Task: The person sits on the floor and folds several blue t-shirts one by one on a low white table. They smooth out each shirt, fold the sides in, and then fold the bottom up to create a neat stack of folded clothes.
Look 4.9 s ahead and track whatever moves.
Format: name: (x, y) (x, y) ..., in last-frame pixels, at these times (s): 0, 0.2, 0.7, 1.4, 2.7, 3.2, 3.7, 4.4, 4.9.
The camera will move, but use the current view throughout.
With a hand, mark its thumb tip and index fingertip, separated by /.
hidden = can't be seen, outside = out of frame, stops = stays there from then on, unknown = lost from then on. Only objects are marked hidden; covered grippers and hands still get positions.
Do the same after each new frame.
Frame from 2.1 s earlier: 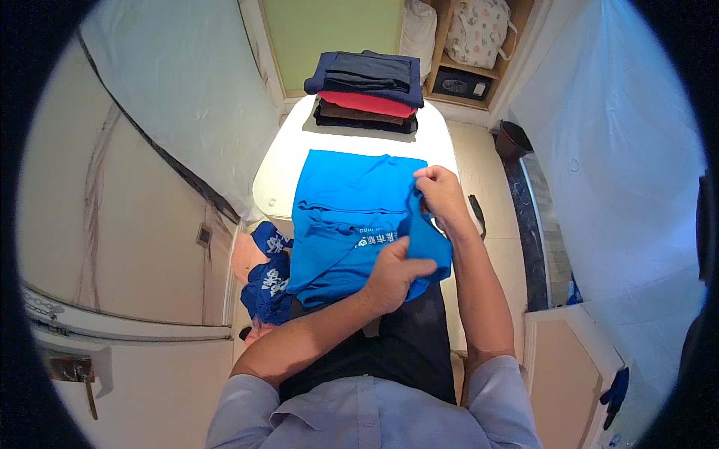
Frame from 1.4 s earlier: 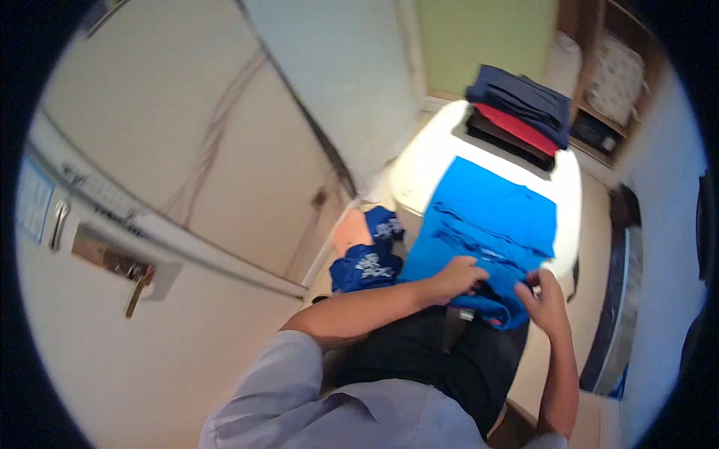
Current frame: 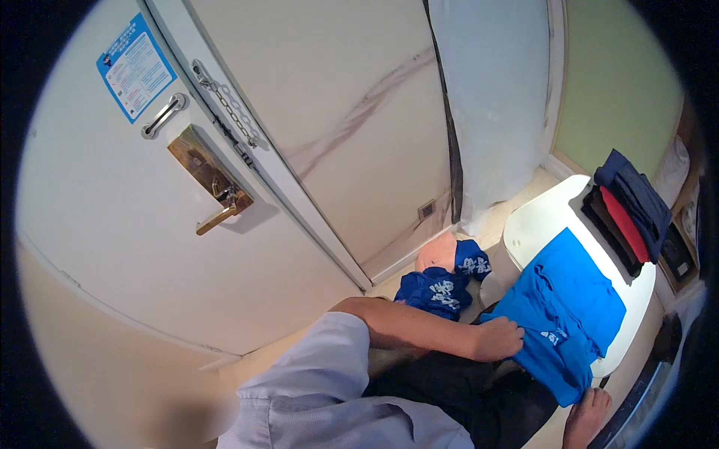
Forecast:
bright blue polo shirt: (558, 311) (559, 316) (562, 327) (556, 331) (554, 330) (558, 329) (551, 328) stops
left hand: (506, 349)/(506, 346) (492, 343)/(493, 339) (481, 343)/(501, 339) (555, 354)/(554, 344) (539, 388)/(555, 385) (540, 402)/(564, 382) (537, 391)/(541, 377) (521, 319)/(523, 294) (512, 320)/(510, 309)
right hand: (581, 406)/(591, 390) (551, 416)/(564, 402) (545, 411)/(550, 405) (582, 366)/(584, 356) (550, 420)/(559, 414) (558, 386)/(571, 371) (584, 364)/(586, 370) (554, 360)/(564, 351) (547, 363)/(553, 357)

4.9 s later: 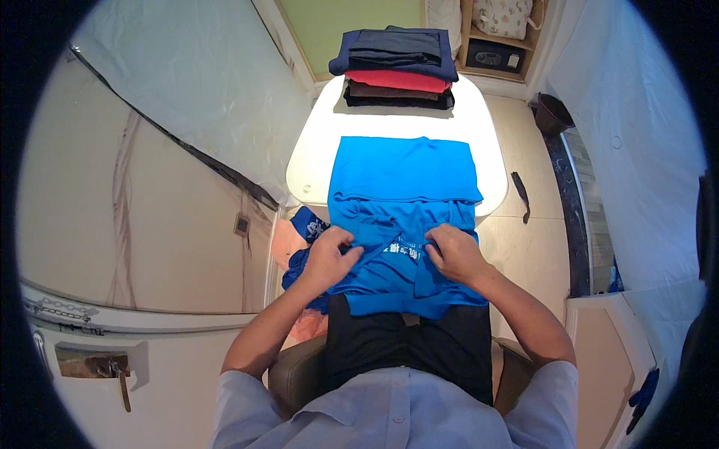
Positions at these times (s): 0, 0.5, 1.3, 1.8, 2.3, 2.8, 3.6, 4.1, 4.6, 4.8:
bright blue polo shirt: (404, 222) (404, 223) (404, 228) (402, 213) (400, 179) stops
left hand: (360, 250)/(350, 244) (373, 282)/(374, 263) (348, 309)/(363, 290) (339, 266)/(342, 259) (342, 156)/(351, 153) (346, 143)/(347, 145) (401, 194)/(395, 170) (383, 174)/(372, 160) (392, 176)/(391, 165) (396, 177)/(392, 162)
right hand: (429, 248)/(430, 239) (443, 232)/(444, 226) (465, 297)/(456, 281) (479, 253)/(472, 238) (463, 156)/(460, 159) (464, 144)/(463, 148) (433, 144)/(442, 139) (430, 128)/(429, 130) (407, 184)/(411, 154) (418, 183)/(427, 156)

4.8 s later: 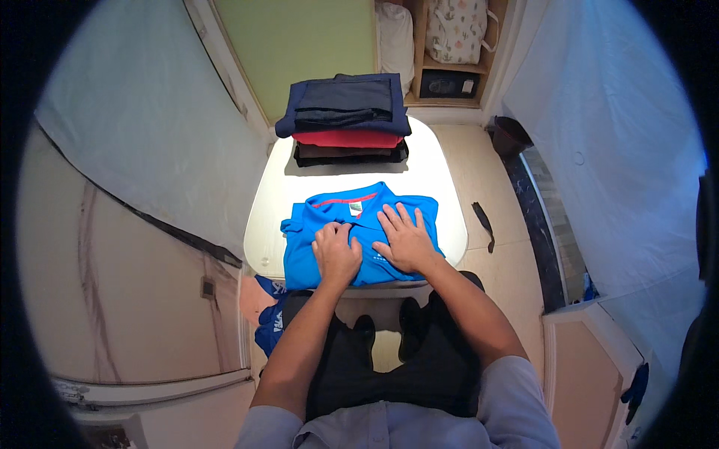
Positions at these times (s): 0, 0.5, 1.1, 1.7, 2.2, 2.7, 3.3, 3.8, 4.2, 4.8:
left hand: (354, 240)/(348, 225) (370, 257)/(359, 232) (402, 252)/(386, 225) (319, 230)/(303, 217) (310, 204)/(314, 201) (315, 218)/(306, 231) (321, 241)/(324, 226) (316, 244)/(315, 241) (304, 235)/(297, 227) (302, 234)/(304, 229)
right hand: (376, 244)/(383, 214) (416, 226)/(441, 213) (432, 223)/(435, 219) (406, 198)/(410, 190) (419, 208)/(424, 201) (429, 216)/(436, 201) (333, 218)/(315, 218) (331, 203)/(328, 204) (318, 193)/(318, 189) (405, 208)/(411, 199)

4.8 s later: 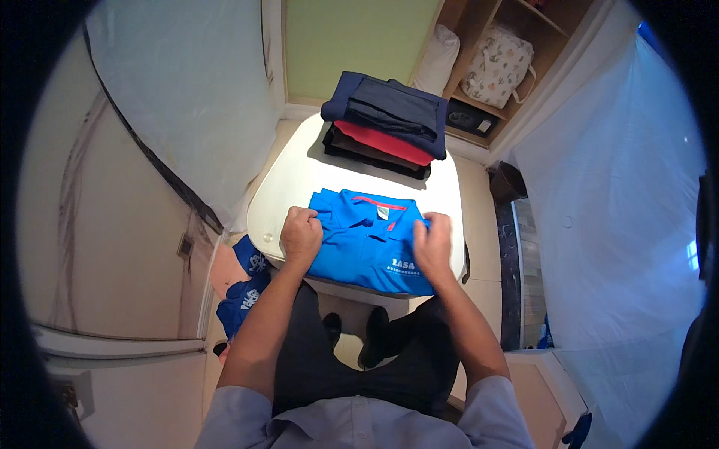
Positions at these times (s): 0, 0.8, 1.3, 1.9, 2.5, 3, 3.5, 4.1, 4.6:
bright blue polo shirt: (368, 242) (372, 239) (340, 231) (339, 230) (339, 233) (338, 233) (338, 234) (334, 237) (332, 238)
left hand: (311, 219)/(313, 215) (376, 245)/(380, 228) (363, 271)/(359, 240) (337, 273)/(337, 244) (307, 247)/(297, 239) (308, 252)/(298, 240) (314, 277)/(328, 251) (280, 227)/(267, 228) (304, 235)/(297, 232)
right hand: (420, 223)/(428, 217) (438, 235)/(437, 233) (330, 210)/(332, 205) (329, 246)/(337, 218) (332, 232)/(341, 207) (329, 214)/(334, 190) (338, 207)/(351, 189) (385, 219)/(400, 221) (358, 230)/(368, 236)

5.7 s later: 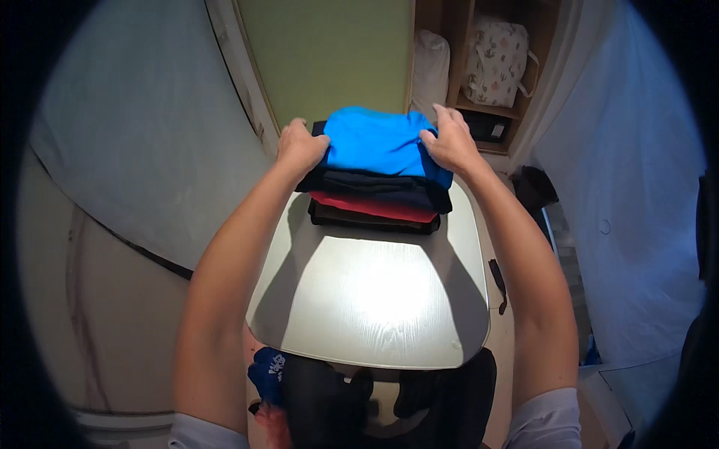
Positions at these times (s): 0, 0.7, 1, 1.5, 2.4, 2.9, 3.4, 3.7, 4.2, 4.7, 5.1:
dark blue t-shirt with white characters: (267, 373) (267, 373) (267, 373) (267, 373) (278, 373) (248, 373) (215, 382) (200, 401) (220, 407) (373, 262) (387, 332)
left hand: (325, 135)/(300, 119) (345, 196)/(330, 162) (303, 297)/(298, 281) (276, 393)/(274, 392) (293, 373)/(282, 369) (247, 360)/(247, 360) (213, 356)/(215, 353) (190, 365)/(194, 359) (189, 383)/(196, 371) (213, 377)/(199, 327) (318, 328)/(311, 326)
right hand: (423, 128)/(434, 109) (384, 175)/(397, 143) (347, 299)/(348, 264) (288, 341)/(283, 300) (292, 343)/(278, 300) (288, 340)/(278, 297) (287, 337)/(280, 296) (287, 334)/(279, 294) (285, 375)/(279, 357) (457, 259)/(448, 233) (421, 359)/(426, 349)

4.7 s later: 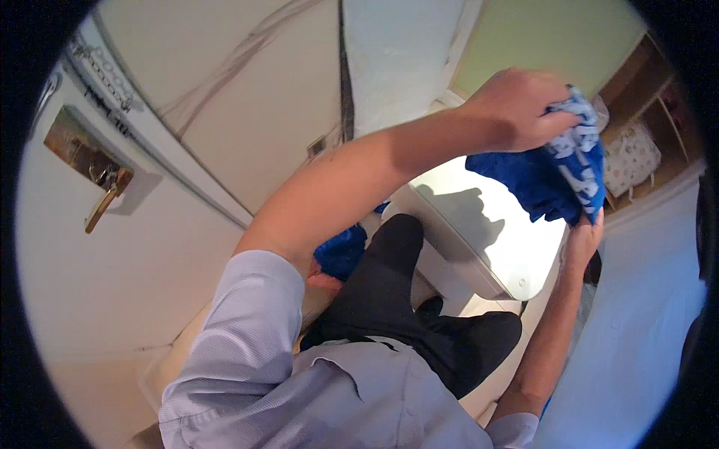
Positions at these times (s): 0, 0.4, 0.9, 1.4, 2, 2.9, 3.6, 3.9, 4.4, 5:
dark blue t-shirt with white characters: (550, 174) (502, 230) (505, 233) (512, 235) (509, 244) (495, 248) (491, 258) (473, 249) (478, 229) (507, 253)
left hand: (568, 129)/(555, 114) (453, 201)/(446, 198) (452, 201)/(451, 198) (466, 266)/(473, 265) (443, 247)/(449, 243) (468, 197)/(482, 215) (421, 143)/(452, 149) (463, 150)/(487, 166) (475, 159)/(477, 193) (470, 150)/(467, 159)
right hand: (580, 205)/(582, 192) (489, 279)/(494, 275) (488, 276)/(499, 274) (481, 259)/(478, 262) (516, 287)/(514, 285) (470, 288)/(467, 286) (538, 297)/(531, 285) (501, 282)/(493, 272) (436, 269)/(444, 256) (566, 262)/(558, 260)

